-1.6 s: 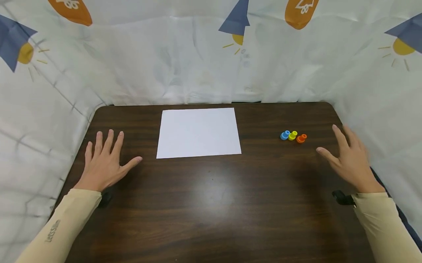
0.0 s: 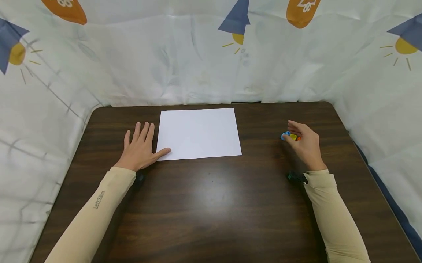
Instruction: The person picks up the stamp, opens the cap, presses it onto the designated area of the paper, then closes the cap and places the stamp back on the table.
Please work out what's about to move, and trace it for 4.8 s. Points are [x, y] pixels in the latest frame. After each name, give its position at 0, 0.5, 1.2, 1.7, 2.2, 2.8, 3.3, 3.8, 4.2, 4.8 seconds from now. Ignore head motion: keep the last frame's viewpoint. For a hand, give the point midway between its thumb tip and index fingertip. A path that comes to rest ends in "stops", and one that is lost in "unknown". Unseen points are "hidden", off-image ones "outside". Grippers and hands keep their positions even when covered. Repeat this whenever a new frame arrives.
white sheet of paper: [198, 133] [199, 134] [199, 134] hidden hidden [204, 145] [205, 152] [206, 154] [207, 156] [208, 159]
blue stamp: [286, 134] [286, 134] [285, 136] [286, 137] [284, 141] [285, 145] [286, 146] [278, 140] [270, 136] [257, 132]
blue stamp cap: [283, 137] [282, 137] [283, 139] [283, 140] [282, 144] [282, 148] [282, 149] [275, 143] [266, 139] [253, 136]
right hand: [282, 129] [280, 131] [281, 133] [280, 135] [279, 140] [277, 145] [278, 145] [272, 138] [263, 134] [251, 129]

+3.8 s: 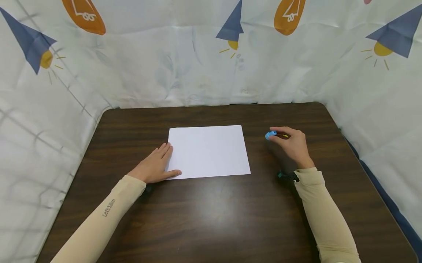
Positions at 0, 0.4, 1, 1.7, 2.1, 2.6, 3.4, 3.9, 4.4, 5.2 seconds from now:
white sheet of paper: [206, 149] [207, 151] [208, 153] [209, 159] stops
blue stamp: [271, 134] [264, 130] [252, 127] [246, 124] [250, 123] [252, 122] [248, 123] [242, 126] [236, 130] [230, 132]
blue stamp cap: [268, 137] [260, 133] [248, 130] [243, 126] [246, 127] [248, 125] [244, 125] [238, 128] [231, 132] [225, 134]
right hand: [265, 133] [257, 129] [246, 124] [240, 121] [244, 120] [246, 119] [243, 120] [236, 124] [229, 129] [224, 131]

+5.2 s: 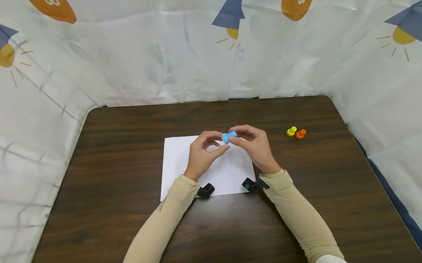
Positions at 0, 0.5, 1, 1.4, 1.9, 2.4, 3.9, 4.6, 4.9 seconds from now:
blue stamp: [230, 136] [228, 136] [228, 136] [228, 136] [228, 136] [229, 137] [238, 125] [240, 123] [242, 123]
blue stamp cap: [225, 139] [223, 138] [222, 138] [223, 138] [222, 138] [222, 140] [209, 139] [190, 142] [183, 143]
left hand: [220, 142] [218, 141] [217, 141] [217, 140] [217, 140] [217, 141] [202, 140] [183, 142] [176, 143]
right hand: [223, 135] [223, 134] [223, 136] [223, 135] [223, 135] [223, 136] [232, 123] [235, 121] [237, 122]

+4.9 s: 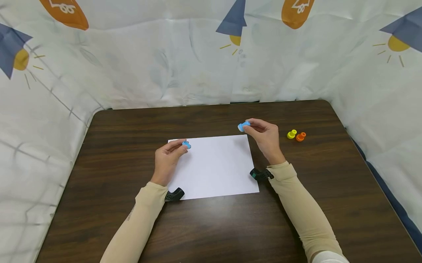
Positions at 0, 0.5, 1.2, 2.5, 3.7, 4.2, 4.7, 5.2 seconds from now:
blue stamp: [244, 126] [246, 127] [246, 131] [244, 136] stops
right hand: [239, 124] [241, 125] [241, 130] [239, 135] stops

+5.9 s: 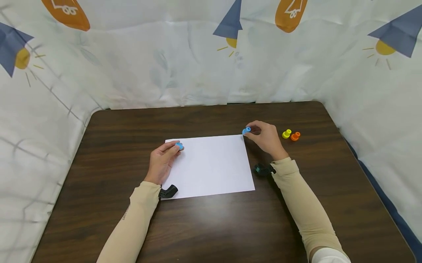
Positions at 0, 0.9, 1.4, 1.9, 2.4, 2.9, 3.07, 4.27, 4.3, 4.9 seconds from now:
blue stamp: [247, 131] [252, 131] [248, 132] [245, 135] [241, 139] [235, 145] [234, 145] stops
blue stamp cap: [179, 146] [192, 140] [206, 137] [216, 138] [220, 144] [225, 148] stops
left hand: [172, 145] [185, 140] [198, 136] [207, 138] [213, 144] [220, 148] stops
right hand: [241, 131] [246, 132] [241, 134] [239, 136] [235, 141] [229, 146] [228, 147] stops

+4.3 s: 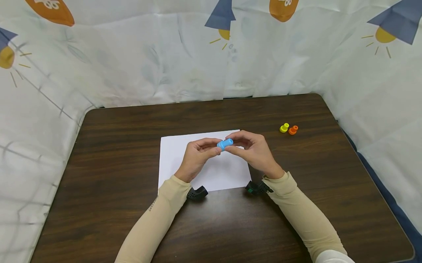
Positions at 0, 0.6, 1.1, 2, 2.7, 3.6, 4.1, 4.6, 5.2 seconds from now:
blue stamp: [227, 143] [226, 143] [227, 143] [240, 140] [264, 135] [290, 134] [294, 136] [293, 140] [290, 144]
blue stamp cap: [220, 146] [220, 145] [221, 145] [234, 143] [259, 138] [285, 137] [290, 139] [288, 143] [287, 146]
left hand: [216, 146] [215, 146] [216, 146] [197, 142] [171, 147] unknown
right hand: [220, 146] [220, 145] [221, 145] [234, 142] [259, 136] [285, 135] [291, 137] [289, 140] [286, 144]

